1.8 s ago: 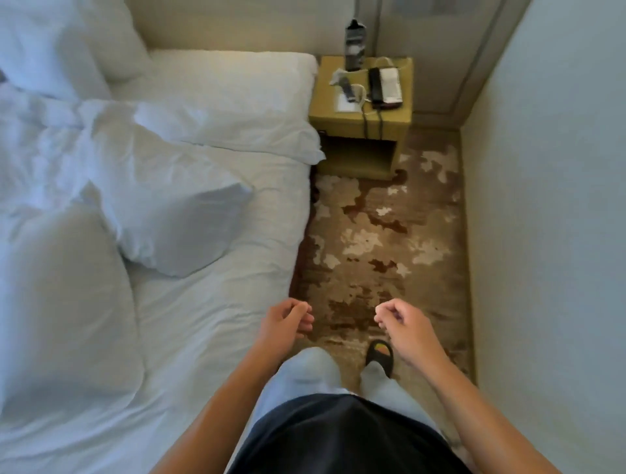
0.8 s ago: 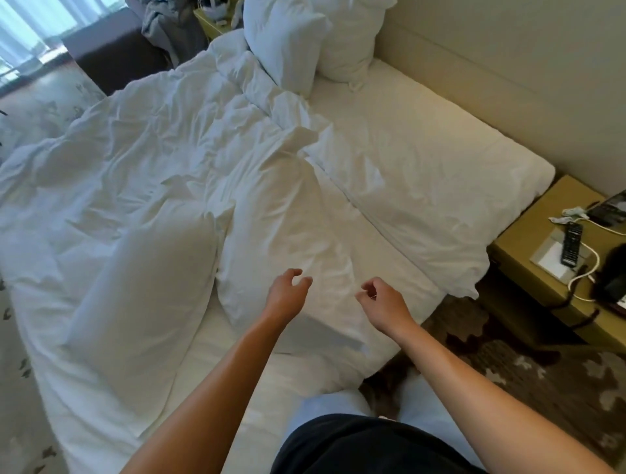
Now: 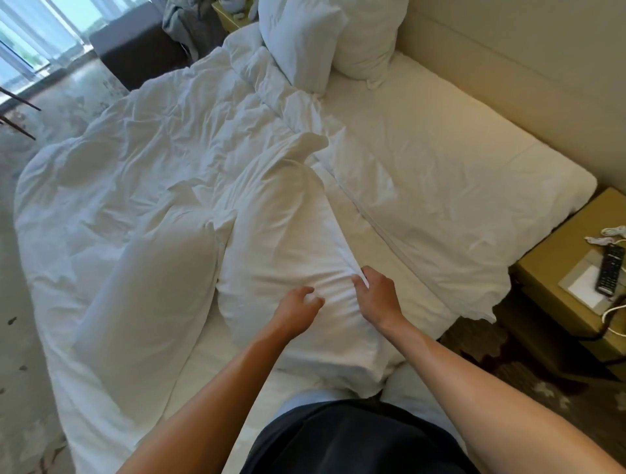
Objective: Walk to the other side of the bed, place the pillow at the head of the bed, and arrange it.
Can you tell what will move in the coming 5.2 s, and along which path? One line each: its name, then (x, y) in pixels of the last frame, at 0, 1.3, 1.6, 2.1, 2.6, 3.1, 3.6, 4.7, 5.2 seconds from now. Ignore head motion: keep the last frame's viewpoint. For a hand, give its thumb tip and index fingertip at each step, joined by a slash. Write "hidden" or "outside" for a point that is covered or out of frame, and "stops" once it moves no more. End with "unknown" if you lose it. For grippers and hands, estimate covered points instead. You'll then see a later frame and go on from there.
large white pillow: (293, 264) (388, 260) (383, 262) (381, 272) (380, 269) (376, 268) (375, 266) (379, 268) (395, 258)
left hand: (322, 297)/(313, 289) (386, 200)/(377, 214) (381, 208)/(375, 223) (370, 225)/(365, 236) (369, 215)/(357, 232) (342, 215)/(341, 210) (316, 187)/(315, 195) (308, 192)/(301, 209) (326, 146)/(323, 169)
right hand: (356, 276)/(361, 290) (506, 269)/(502, 270) (424, 253)/(450, 222) (426, 254)/(420, 263) (435, 253)/(428, 257) (446, 253)/(438, 258) (459, 258)/(460, 281) (469, 256)/(460, 271) (549, 211)/(529, 230)

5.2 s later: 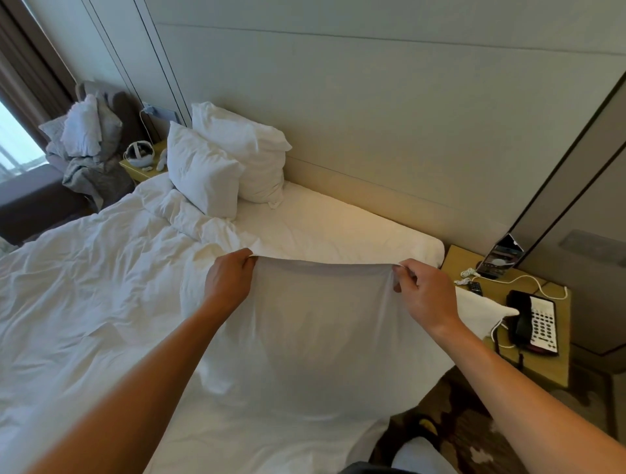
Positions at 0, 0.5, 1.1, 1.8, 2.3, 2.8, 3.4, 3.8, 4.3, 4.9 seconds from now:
large white pillow: (328, 334) (422, 260) (470, 193) (416, 166) (396, 180) (391, 174) (365, 170) (367, 177) (362, 170) (358, 150)
left hand: (249, 255)/(250, 272) (339, 177)/(343, 191) (393, 133)/(395, 143) (362, 123)/(364, 131) (350, 157)/(348, 161) (324, 137)/(323, 143) (297, 131)/(298, 137) (316, 156)/(316, 157) (308, 135)/(309, 143) (307, 103)/(308, 110)
right hand: (399, 265)/(396, 280) (497, 186)/(497, 205) (526, 142)/(524, 158) (456, 136)/(456, 147) (441, 160)/(440, 169) (432, 154)/(429, 163) (399, 147)/(398, 155) (399, 151)/(400, 157) (392, 143)/(393, 152) (386, 116)/(381, 122)

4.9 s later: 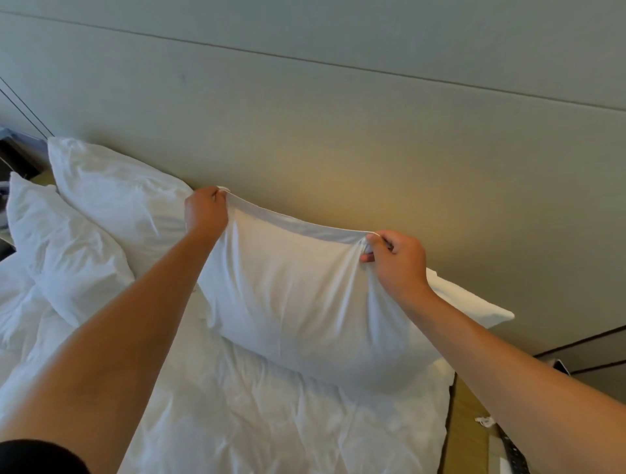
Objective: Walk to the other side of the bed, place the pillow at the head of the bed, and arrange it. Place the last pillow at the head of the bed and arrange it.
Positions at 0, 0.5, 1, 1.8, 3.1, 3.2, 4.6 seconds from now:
left hand: (215, 192)/(222, 199) (330, 307)/(310, 290) (363, 320)/(345, 306) outside unknown
right hand: (375, 236)/(367, 254) (390, 294)/(392, 279) (412, 318)/(407, 291) outside unknown

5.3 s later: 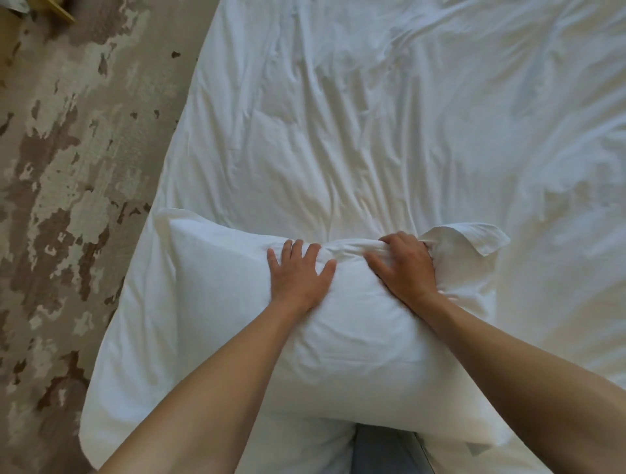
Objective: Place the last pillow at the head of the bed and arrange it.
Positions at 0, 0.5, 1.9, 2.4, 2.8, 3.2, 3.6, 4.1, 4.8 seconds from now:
small white pillow: (337, 327) (335, 394) outside hidden hidden hidden outside outside outside
left hand: (331, 260)/(316, 246) (338, 372)/(316, 340) outside unknown
right hand: (370, 255)/(382, 247) (391, 375)/(407, 368) unknown

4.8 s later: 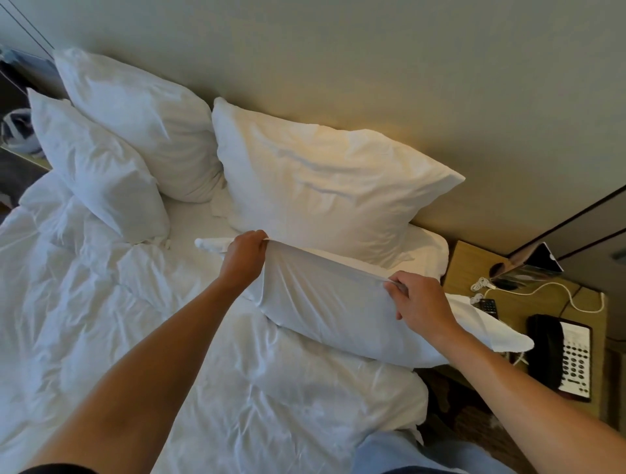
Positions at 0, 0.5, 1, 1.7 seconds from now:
small white pillow: (342, 305) (297, 292) (268, 267) (279, 248)
left hand: (258, 239)/(263, 248) (207, 239)/(213, 245) (189, 198)/(197, 200) (298, 269)/(259, 256)
right hand: (385, 283)/(385, 292) (328, 279)/(327, 292) (303, 232)/(301, 245) (321, 238)/(329, 239)

